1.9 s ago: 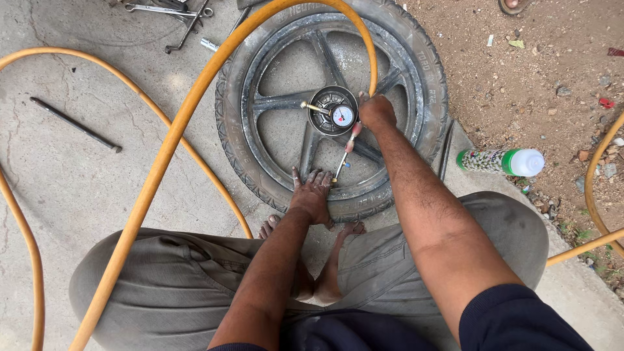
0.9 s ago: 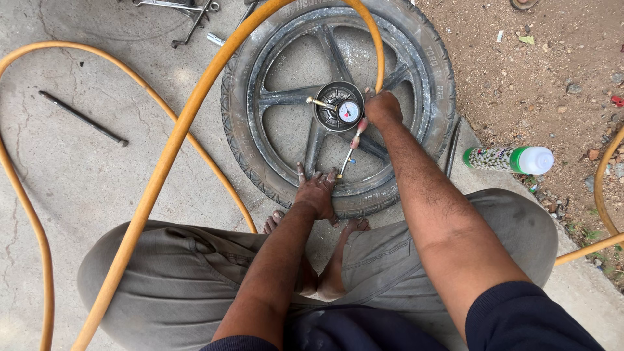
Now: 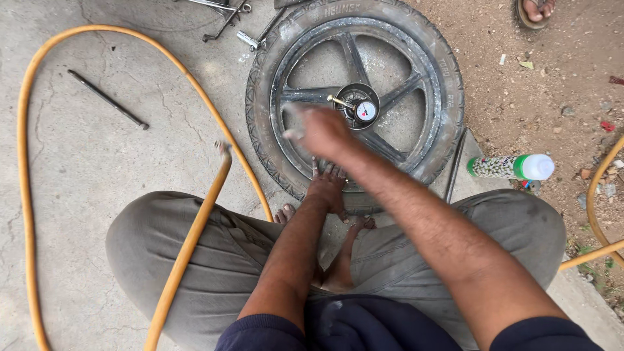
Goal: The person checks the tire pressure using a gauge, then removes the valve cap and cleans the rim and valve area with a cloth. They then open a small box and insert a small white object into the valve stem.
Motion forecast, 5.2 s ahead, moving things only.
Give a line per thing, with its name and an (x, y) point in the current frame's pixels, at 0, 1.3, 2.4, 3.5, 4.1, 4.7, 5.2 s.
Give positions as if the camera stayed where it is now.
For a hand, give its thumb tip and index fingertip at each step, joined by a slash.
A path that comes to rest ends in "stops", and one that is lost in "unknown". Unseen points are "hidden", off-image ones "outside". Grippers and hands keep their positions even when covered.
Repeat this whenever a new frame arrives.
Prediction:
dial tire pressure gauge: (365, 111) (377, 158) (379, 160) stops
right hand: (286, 136)/(284, 101) (376, 172)/(385, 151) (383, 177)/(383, 151) stops

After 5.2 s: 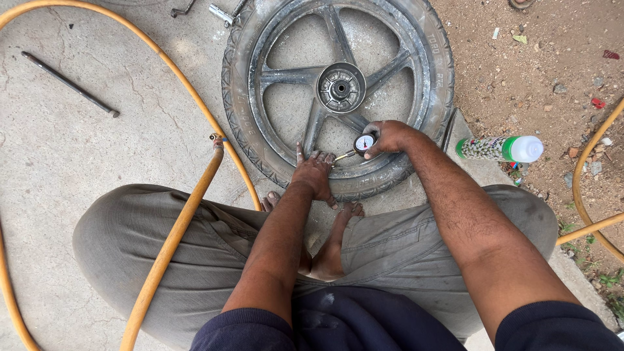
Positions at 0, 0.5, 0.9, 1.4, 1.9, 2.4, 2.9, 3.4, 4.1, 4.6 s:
orange air hose with nozzle: (187, 213) (187, 213) (187, 213) (187, 213) (187, 213) (187, 213) (187, 213) (187, 213) (183, 218) (168, 222)
dial tire pressure gauge: (364, 143) (371, 138) (414, 76) outside outside outside outside hidden hidden hidden
left hand: (333, 212)/(330, 154) (332, 214)/(330, 148) (349, 168)/(326, 142) (271, 77)/(226, 70) (262, 75)/(217, 86) (269, 75)/(226, 89) (271, 69)/(227, 81) (259, 78)/(241, 87) (231, 131)/(217, 133) (247, 160)/(245, 169)
right hand: (367, 160)/(366, 135) (370, 153)/(374, 129) (402, 85)/(412, 78) outside outside outside outside (407, 109)/(394, 117) (575, 181)/(497, 157) (374, 143)/(363, 133)

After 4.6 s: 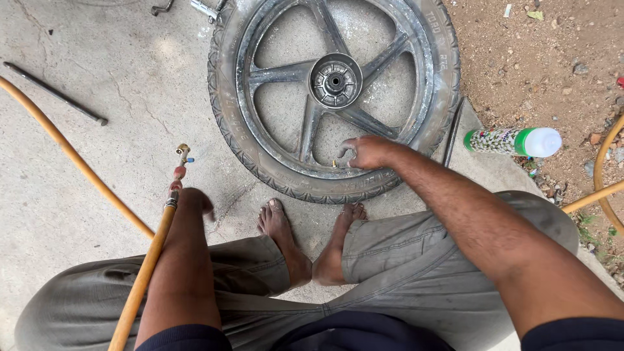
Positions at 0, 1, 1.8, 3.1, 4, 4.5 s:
orange air hose with nozzle: (149, 263) (172, 261) stops
left hand: (229, 185)/(228, 192) (219, 120)/(219, 134) (244, 128)/(223, 138) (245, 129)/(226, 137) (251, 127)/(230, 136) (239, 123)/(222, 144)
right hand: (352, 168)/(342, 156) (349, 160)/(349, 149) (326, 167)/(339, 160) (331, 163)/(343, 159) outside (434, 80)/(451, 69)

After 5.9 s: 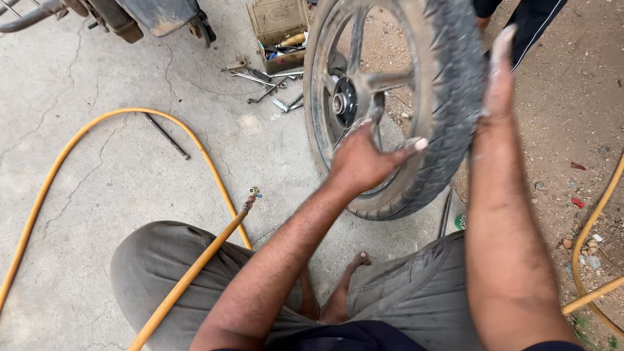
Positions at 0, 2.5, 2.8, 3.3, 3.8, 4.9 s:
motorcycle wheel with tire: (385, 100) (300, 90) (313, 105) (325, 179) (315, 166) (320, 174)
left hand: (423, 150)/(372, 114) (239, 94)/(177, 45) (166, 132)/(137, 115) (214, 178)/(223, 183) (227, 175)/(226, 195) (246, 176)/(211, 185)
right hand: (499, 39)/(456, 45) (407, 45)/(423, 24) (463, 91)/(445, 93) (433, 140)/(419, 149) (410, 151)/(404, 164) (350, 153)/(359, 134)

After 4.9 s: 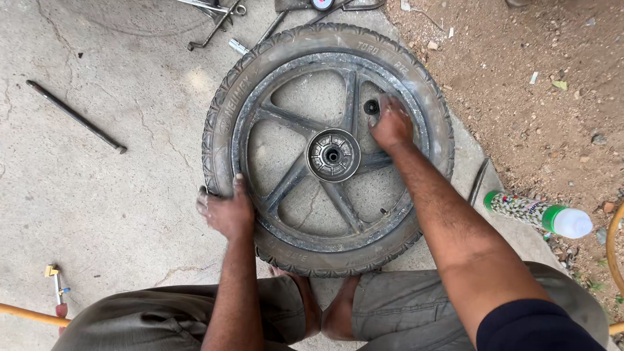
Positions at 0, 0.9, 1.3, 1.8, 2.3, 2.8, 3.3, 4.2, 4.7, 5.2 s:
dark round axle spacer: (371, 107) (368, 112) (381, 111) (421, 120) (391, 141) (380, 136) (378, 148) (388, 153) (359, 156) (373, 152)
left hand: (240, 176)/(197, 192) (349, 194)/(333, 156) (349, 196)/(332, 151) (338, 177)/(303, 134) (313, 167)/(287, 138) (327, 146)/(322, 119) (361, 204)/(365, 167) (272, 167)/(251, 154) (353, 178)/(320, 149) (287, 146)/(278, 140)
right hand: (371, 123)/(382, 95) (362, 122)/(377, 90) (371, 128)/(392, 94) (416, 134)/(439, 89) (405, 142)/(390, 124) (398, 132)/(376, 125) (393, 140)/(371, 139) (405, 146)/(390, 145) (377, 146)/(355, 148) (388, 145)/(372, 144)

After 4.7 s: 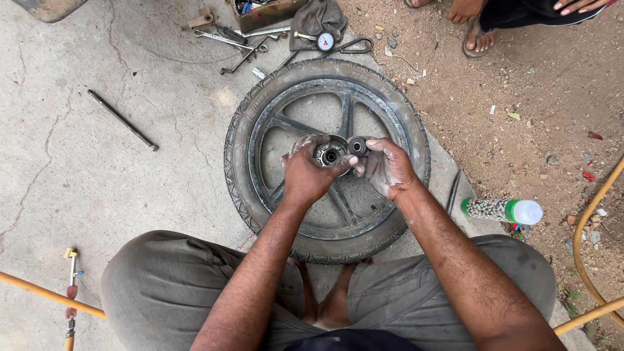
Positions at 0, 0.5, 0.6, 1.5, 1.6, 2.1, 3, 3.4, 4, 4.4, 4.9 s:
motorcycle wheel with tire: (330, 158) (330, 158) (330, 158) (340, 156) (340, 156) (344, 153) (338, 165) (327, 161) (343, 164) (339, 181) (355, 202)
dark round axle spacer: (357, 146) (367, 145) (390, 132) (420, 142) (420, 143) (404, 147) (395, 143) (394, 134) (393, 127) (393, 136) (376, 135)
left hand: (351, 164)/(326, 142) (298, 141)/(291, 137) (294, 142)/(283, 144) (254, 128)/(226, 140) (255, 124)/(226, 136) (253, 124)/(232, 126) (245, 138)/(233, 129) (248, 159)/(232, 152) (281, 201)/(264, 196) (302, 196)/(280, 183) (331, 173)/(316, 127)
right hand: (371, 140)/(354, 142) (380, 140)/(368, 141) (407, 131)/(395, 131) (425, 142)/(419, 135) (424, 142)/(418, 136) (408, 149)/(404, 142) (400, 141)/(394, 138) (398, 133)/(393, 131) (396, 124)/(391, 126) (398, 131)/(393, 134) (382, 127)/(378, 132)

